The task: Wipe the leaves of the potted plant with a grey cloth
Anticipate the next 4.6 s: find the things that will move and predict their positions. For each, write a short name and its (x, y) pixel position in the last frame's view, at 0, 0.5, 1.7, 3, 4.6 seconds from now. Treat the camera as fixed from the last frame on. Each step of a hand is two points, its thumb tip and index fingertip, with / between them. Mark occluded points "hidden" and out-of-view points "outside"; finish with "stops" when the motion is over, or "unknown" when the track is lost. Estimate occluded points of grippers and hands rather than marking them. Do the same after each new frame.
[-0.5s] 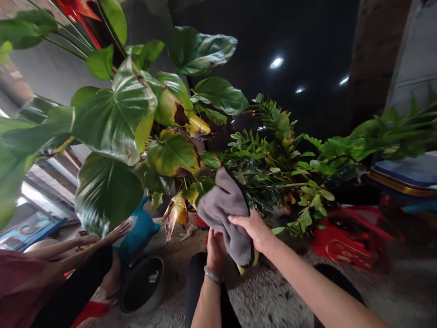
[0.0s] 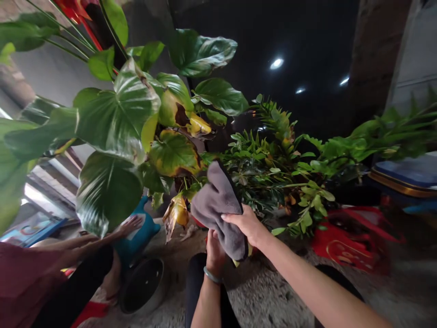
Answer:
grey and yellow cloth: (221, 211) (235, 210) (284, 214) (286, 242) (227, 244)
right hand: (223, 222)/(223, 215) (238, 223)/(237, 218) (281, 203)/(284, 202) (279, 218)/(278, 218) (223, 236)/(226, 228)

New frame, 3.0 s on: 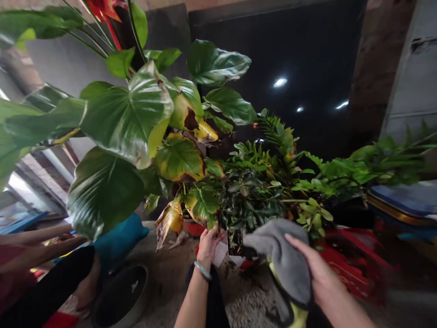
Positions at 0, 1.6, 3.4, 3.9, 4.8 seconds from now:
grey and yellow cloth: (285, 261) (225, 259) (226, 230) (228, 220) (274, 218)
right hand: (279, 235)/(277, 234) (222, 249)/(224, 241) (226, 237)/(225, 231) (230, 230)/(228, 223) (274, 217)/(273, 212)

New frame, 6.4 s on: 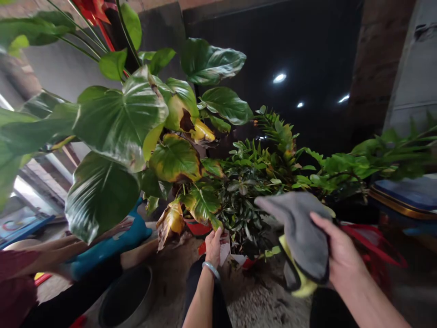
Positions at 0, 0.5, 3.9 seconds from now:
grey and yellow cloth: (300, 235) (283, 263) (239, 271)
right hand: (300, 217)/(299, 216) (279, 240)/(278, 240) (236, 267)/(239, 259)

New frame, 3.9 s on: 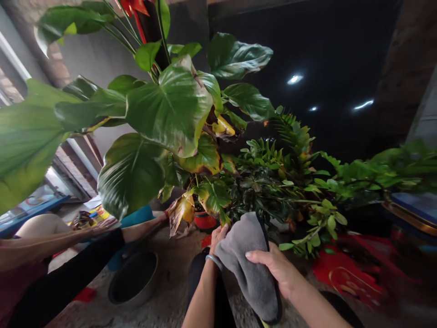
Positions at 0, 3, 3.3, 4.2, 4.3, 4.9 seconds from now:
grey and yellow cloth: (250, 262) (247, 241) (251, 253) (275, 261) (275, 258) (276, 262)
right hand: (248, 258)/(250, 251) (245, 240)/(241, 232) (246, 244)/(244, 237) (278, 254)/(270, 253) (282, 255)/(272, 261) (281, 264)/(278, 269)

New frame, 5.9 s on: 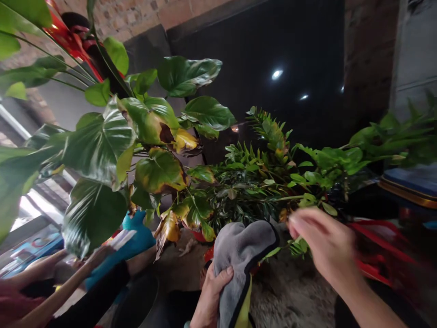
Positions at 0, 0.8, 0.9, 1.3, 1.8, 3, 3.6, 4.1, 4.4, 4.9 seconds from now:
grey and yellow cloth: (239, 262) (251, 212) (253, 223) (253, 218) (246, 219) (203, 237) (212, 253) (214, 248) (191, 224) (222, 224)
left hand: (232, 266)/(234, 251) (251, 212)/(244, 195) (258, 219)/(249, 203) (254, 219)/(246, 199) (245, 223)/(239, 201) (203, 235)/(197, 226) (207, 253)/(204, 242) (212, 247)/(207, 237) (192, 224)/(183, 221) (219, 226)/(212, 218)
right hand: (282, 210)/(281, 203) (286, 211)/(272, 214) (289, 211)/(271, 215) (288, 213)/(269, 217) (288, 215)/(271, 221) stops

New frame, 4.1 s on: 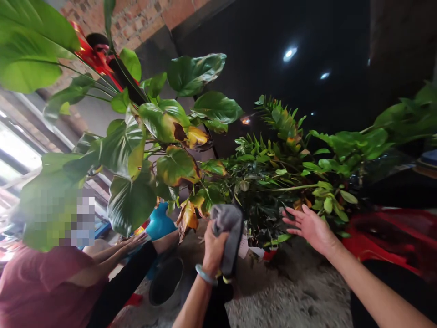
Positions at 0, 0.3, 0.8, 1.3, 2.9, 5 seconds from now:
grey and yellow cloth: (229, 232) (207, 210) (234, 210) (255, 194) (273, 218) (232, 236)
left hand: (227, 231)/(222, 223) (208, 211)/(200, 208) (232, 212)/(225, 206) (253, 194)/(246, 186) (267, 220)/(258, 212) (225, 237)/(218, 228)

